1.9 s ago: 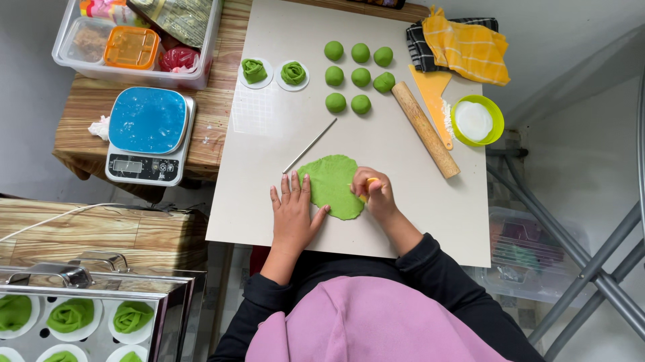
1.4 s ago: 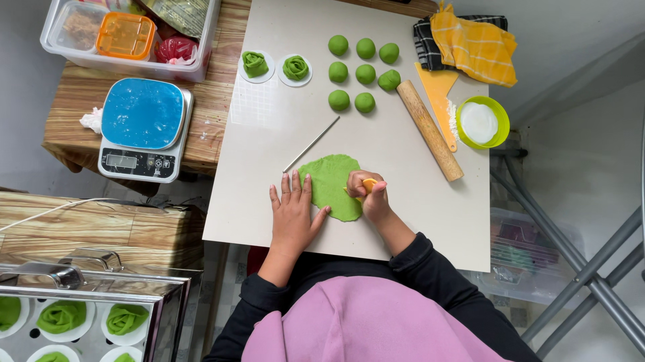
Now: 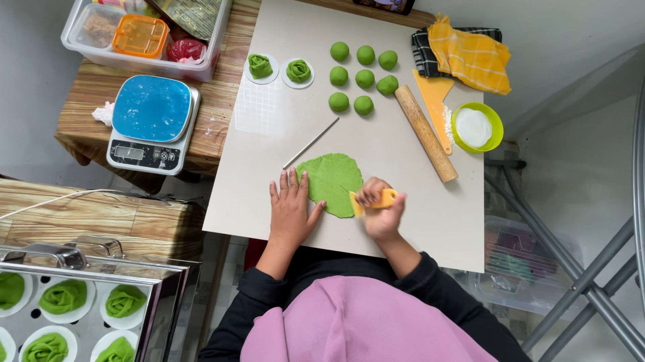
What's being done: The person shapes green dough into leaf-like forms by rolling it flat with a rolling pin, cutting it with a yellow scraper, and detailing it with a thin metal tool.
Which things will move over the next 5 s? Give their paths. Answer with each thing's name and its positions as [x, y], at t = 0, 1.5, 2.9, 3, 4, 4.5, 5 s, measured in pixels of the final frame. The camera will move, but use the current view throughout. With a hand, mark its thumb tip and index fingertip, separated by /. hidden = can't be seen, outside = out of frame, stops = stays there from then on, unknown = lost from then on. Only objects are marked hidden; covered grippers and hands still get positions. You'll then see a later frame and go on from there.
small yellow plastic scraper: [373, 200] [326, 183] [320, 177] [322, 175] [315, 177] [281, 169] [326, 165]
left hand: [326, 204]/[305, 174] [338, 187]/[334, 187] [327, 177]/[326, 176] [329, 177]/[328, 175] [322, 179]/[322, 177] [291, 172]/[288, 165] [334, 167]/[333, 157]
right hand: [409, 195]/[378, 203] [387, 117]/[379, 115] [367, 126]/[367, 120] stops

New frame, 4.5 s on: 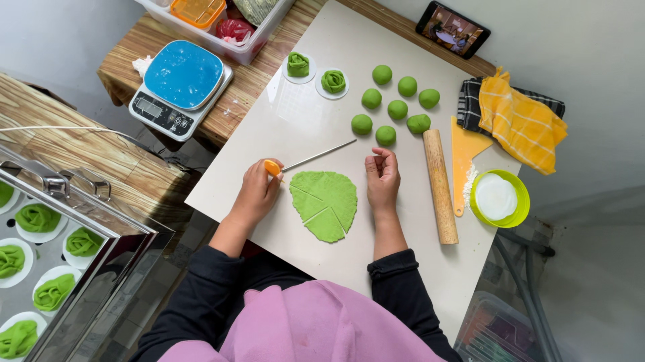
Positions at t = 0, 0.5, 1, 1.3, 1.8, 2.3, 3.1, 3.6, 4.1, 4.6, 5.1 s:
small yellow plastic scraper: [273, 169] [317, 181] [322, 182] [321, 175] [320, 150] [314, 160] [351, 190] [337, 189] [344, 186] [345, 186] [358, 175]
left hand: [282, 175]/[282, 168] [325, 186]/[326, 174] [328, 186]/[329, 179] [328, 181]/[326, 175] [327, 157]/[327, 142] [326, 168]/[323, 145] [316, 170]/[322, 169] [315, 166]/[321, 168] [315, 165]/[321, 167] [314, 166]/[325, 167] [316, 171]/[328, 171]
right hand: [371, 157]/[375, 151] [371, 156]/[376, 150] [370, 156]/[375, 150] [369, 157]/[374, 150] [370, 158]/[374, 152] [324, 177]/[326, 159] [339, 192]/[343, 193] [323, 191]/[331, 190] [330, 188]/[335, 189] [331, 188]/[335, 189] [346, 180]/[367, 159]

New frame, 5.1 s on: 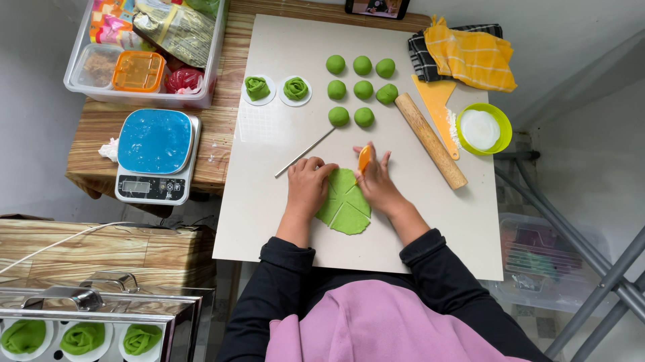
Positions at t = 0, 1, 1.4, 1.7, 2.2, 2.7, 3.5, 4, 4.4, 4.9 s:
small yellow plastic scraper: [364, 161] [399, 140] [396, 140] [397, 140] [391, 139] [384, 142] [392, 151] stops
thin metal rod tool: [305, 152] [305, 152] [305, 152] [305, 152] [305, 152] [310, 152] [364, 145] [367, 167] [355, 166] [355, 166]
left hand: [324, 175]/[335, 169] [326, 173]/[330, 170] [329, 175]/[330, 169] [328, 173]/[330, 168] [326, 183]/[330, 174] [295, 173]/[290, 172] [316, 153]/[312, 152] [265, 105]/[277, 103] stops
right hand: [355, 171]/[366, 144] [394, 147]/[401, 129] [395, 146]/[401, 130] [395, 147]/[404, 129] [396, 152]/[411, 128] [393, 164]/[389, 142] [370, 142]/[360, 147] [348, 168]/[350, 160] [341, 170]/[345, 161] [340, 169]/[341, 163]

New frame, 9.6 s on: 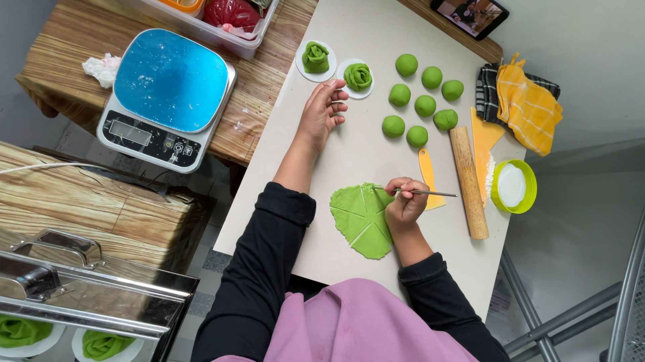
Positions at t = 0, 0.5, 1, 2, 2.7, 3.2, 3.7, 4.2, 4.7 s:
thin metal rod tool: [415, 191] [418, 190] [423, 193] [428, 190] [425, 184] [425, 189] [446, 188] [453, 212] [437, 202]
left hand: [333, 84]/[343, 84] [334, 85]/[344, 85] [334, 84]/[344, 84] [334, 83]/[344, 84] [334, 83]/[344, 84] [334, 82]/[344, 84] [334, 83]/[345, 84] [341, 103]/[345, 100] [355, 167]/[355, 159]
right hand: [407, 197]/[402, 191] [410, 195]/[405, 189] [413, 193]/[410, 187] [419, 190]/[413, 184] [420, 190]/[414, 185] [417, 192]/[409, 186] [434, 188]/[432, 183] [435, 211]/[438, 204] [419, 199]/[419, 200]

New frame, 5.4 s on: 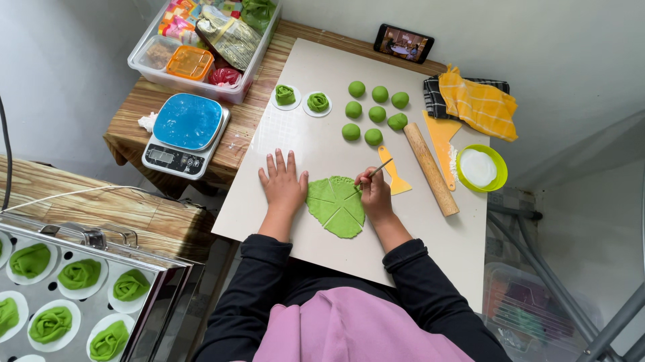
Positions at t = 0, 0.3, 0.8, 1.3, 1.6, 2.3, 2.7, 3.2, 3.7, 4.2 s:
thin metal rod tool: [375, 172] [377, 177] [372, 175] [375, 180] [370, 175] [366, 180] [365, 180] stops
right hand: [363, 176]/[364, 178] [361, 178]/[363, 180] [360, 178]/[362, 180] [357, 179]/[359, 181] [358, 179]/[360, 180] [355, 183]/[357, 184] [354, 184]/[355, 186] [352, 184]/[353, 186] stops

